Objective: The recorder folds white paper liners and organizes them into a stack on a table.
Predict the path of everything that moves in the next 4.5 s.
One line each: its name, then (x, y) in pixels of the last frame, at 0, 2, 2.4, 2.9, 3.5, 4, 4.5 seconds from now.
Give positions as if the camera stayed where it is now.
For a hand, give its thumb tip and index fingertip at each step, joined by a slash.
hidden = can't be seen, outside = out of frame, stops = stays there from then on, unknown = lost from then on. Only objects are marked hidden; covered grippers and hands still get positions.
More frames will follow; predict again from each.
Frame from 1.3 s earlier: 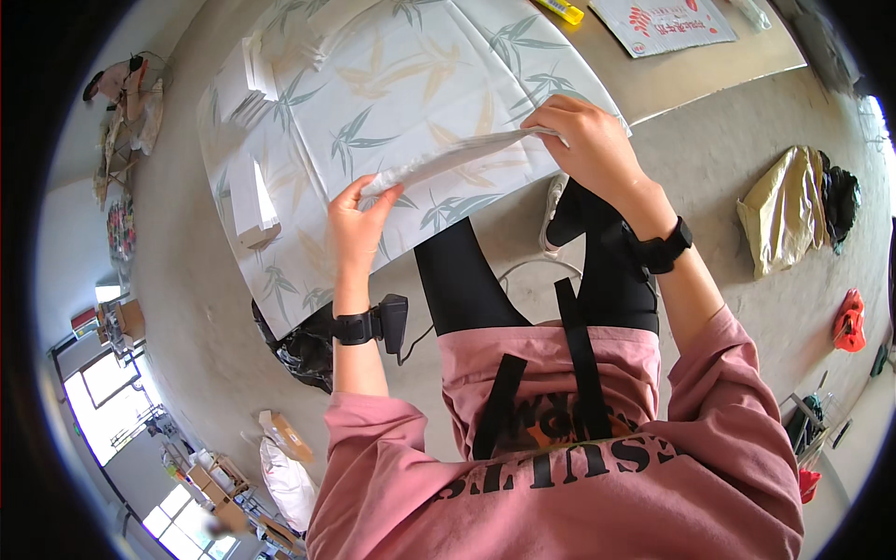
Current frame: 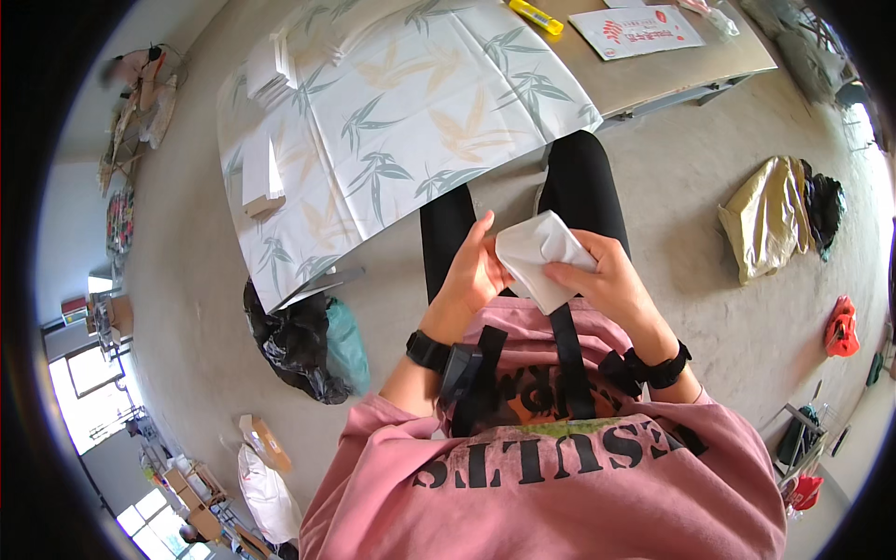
bundle of white paper liners: (542, 258) (502, 266) (506, 269) (505, 279) (497, 280) (501, 280) (494, 279)
left hand: (486, 211)/(524, 227) (498, 298)/(505, 273) (504, 299)/(507, 280) (499, 320)/(488, 286) (472, 309)/(480, 288) (495, 313)/(484, 288) (406, 314)/(456, 273)
right hand: (550, 271)/(545, 253) (531, 304)/(533, 276) (563, 296)/(582, 244) (573, 299)/(576, 290) (582, 318)/(591, 281) (568, 311)/(587, 276) (561, 330)/(578, 315)

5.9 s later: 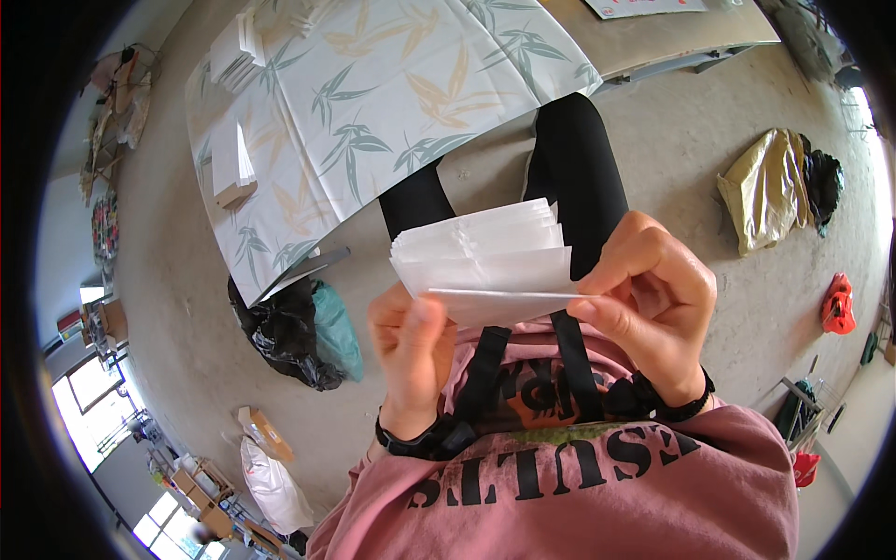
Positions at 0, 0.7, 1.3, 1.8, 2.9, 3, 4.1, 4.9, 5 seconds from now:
bundle of white paper liners: (484, 262) (483, 264) (485, 266) (488, 270) (485, 266) (485, 265) (489, 273) (497, 275) (496, 277)
left hand: (443, 316)/(454, 278) (451, 305)/(464, 273) (437, 304)/(462, 273) (445, 310)/(454, 285) (425, 313)/(445, 283) (414, 309)/(438, 280) (440, 304)/(456, 275) (442, 309)/(459, 283) (453, 314)/(462, 288)
right hand: (565, 309)/(590, 297) (557, 312)/(587, 287) (555, 314)/(589, 286) (577, 322)/(615, 263) (568, 303)/(595, 289) (570, 306)/(596, 292) (579, 357)/(604, 297) (575, 361)/(601, 287) (568, 341)/(603, 265)

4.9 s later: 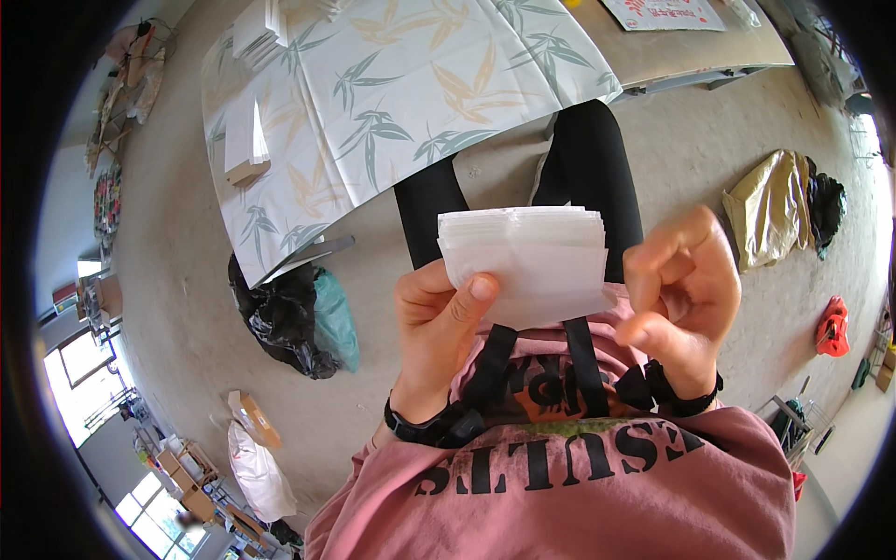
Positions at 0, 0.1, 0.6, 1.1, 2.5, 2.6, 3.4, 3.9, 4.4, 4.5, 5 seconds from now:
bundle of white paper liners: (525, 263) (523, 265) (515, 257) (523, 262) (518, 265) (517, 268) (515, 270) (519, 262) (514, 266) (518, 268) (502, 253)
left hand: (469, 293)/(486, 269) (479, 299)/(489, 274) (449, 289)/(465, 260) (495, 301)/(497, 266) (445, 288)/(479, 260) (433, 275)/(471, 254) (435, 276)/(461, 252) (486, 296)/(496, 263) (451, 288)/(480, 258) (469, 295)/(489, 262) (470, 286)/(476, 256)
right hand: (601, 347)/(626, 278) (595, 327)/(629, 258) (587, 317)/(605, 295) (591, 317)/(627, 262) (591, 312)/(609, 293) (595, 326)/(610, 308) (594, 348)/(608, 314) (589, 315)/(612, 269) (603, 349)/(614, 327) (620, 326)/(630, 297) (550, 339)/(568, 226)

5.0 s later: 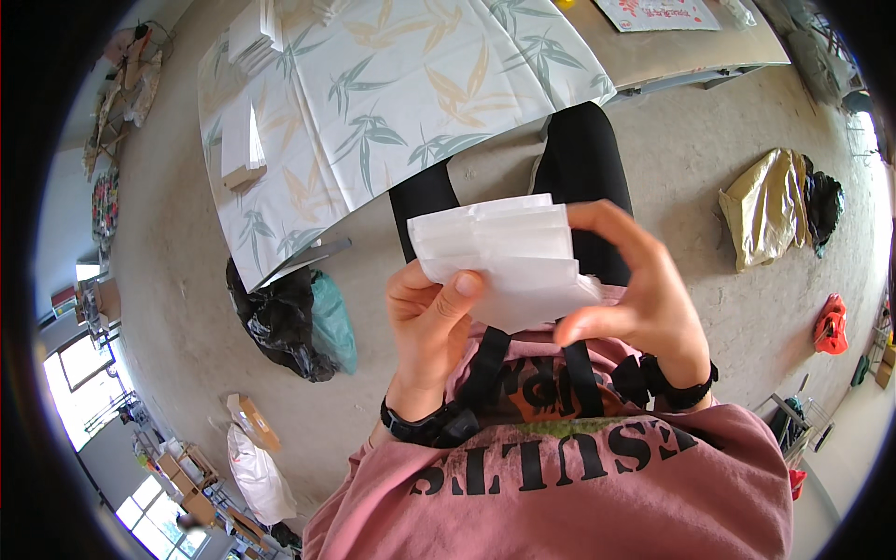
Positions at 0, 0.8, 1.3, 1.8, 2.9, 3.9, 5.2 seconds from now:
bundle of white paper liners: (497, 258) (509, 132) (558, 108) (585, 112) (531, 186) (526, 263) (533, 253)
left hand: (466, 290)/(472, 260) (468, 138)/(469, 122) (433, 58)/(443, 68) outside (511, 238)/(467, 179) (480, 264)/(496, 244) (522, 271)/(539, 259)
right hand: (545, 343)/(564, 229) (504, 179)/(499, 147) (572, 100)/(563, 91) (600, 117)/(585, 111) (523, 194)/(531, 176) (580, 286)/(573, 200) (576, 286)/(559, 244)

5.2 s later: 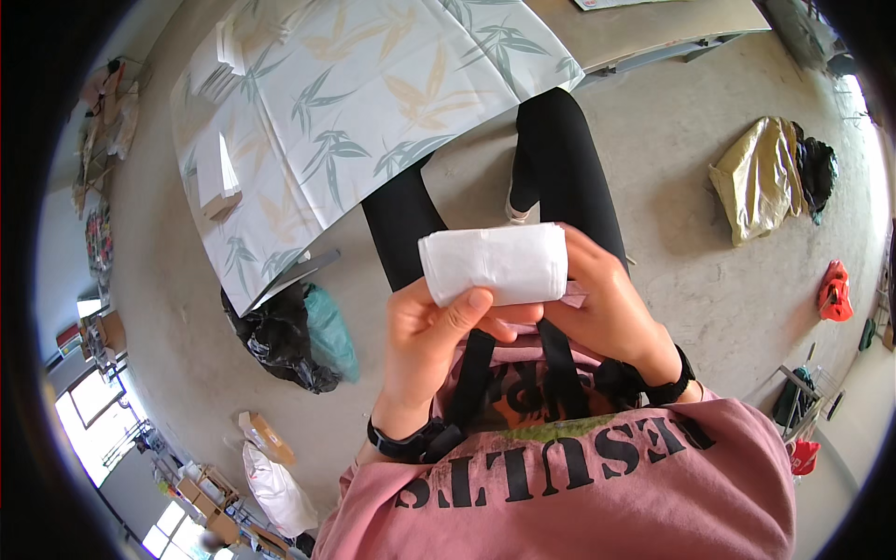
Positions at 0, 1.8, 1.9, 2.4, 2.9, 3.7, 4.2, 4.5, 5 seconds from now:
bundle of white paper liners: (494, 265) (477, 275) (476, 276) (476, 273) (477, 271) (477, 272) (478, 280) (481, 278) (484, 293)
left hand: (478, 288)/(500, 271) (467, 316)/(465, 281) (469, 314)/(461, 276) (374, 315)/(406, 261) (469, 313)/(464, 272) (464, 312)/(467, 282) (462, 315)/(462, 285) (471, 319)/(467, 283) (434, 304)/(455, 279)
right hand: (548, 292)/(522, 252) (555, 336)/(591, 268) (552, 330)/(590, 267) (569, 361)/(581, 337) (553, 331)/(581, 280) (560, 319)/(578, 294) (566, 333)/(585, 294) (554, 313)/(579, 287) (566, 345)/(579, 328)

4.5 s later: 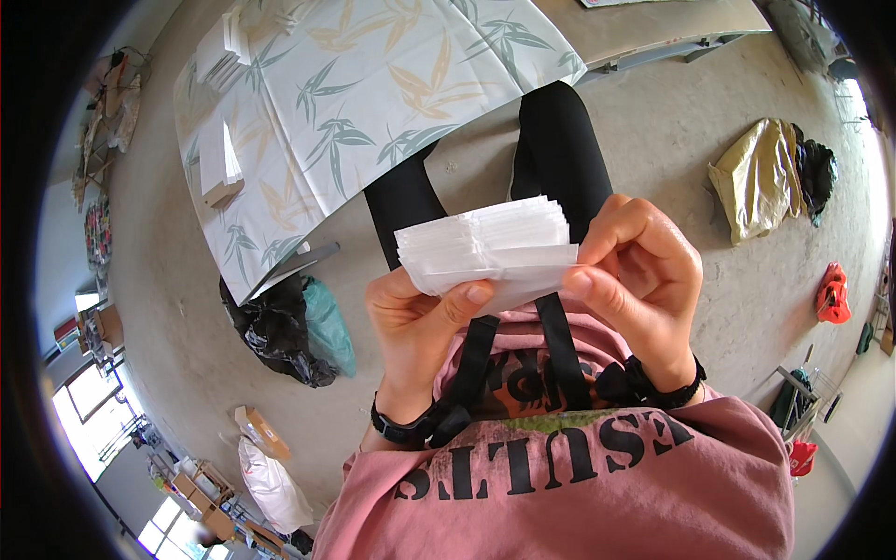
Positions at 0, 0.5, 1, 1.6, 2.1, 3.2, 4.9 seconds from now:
left hand: (476, 293)/(473, 258) (439, 278)/(461, 255) (452, 297)/(464, 256) (459, 280)/(463, 249) (392, 277)/(418, 281) (415, 276)/(443, 283) (426, 282)/(448, 281)
right hand: (558, 286)/(583, 262) (570, 319)/(583, 304) (564, 269)/(586, 255) (569, 294)/(591, 255) (570, 309)/(579, 295) (542, 324)/(566, 292) (548, 323)/(571, 285)

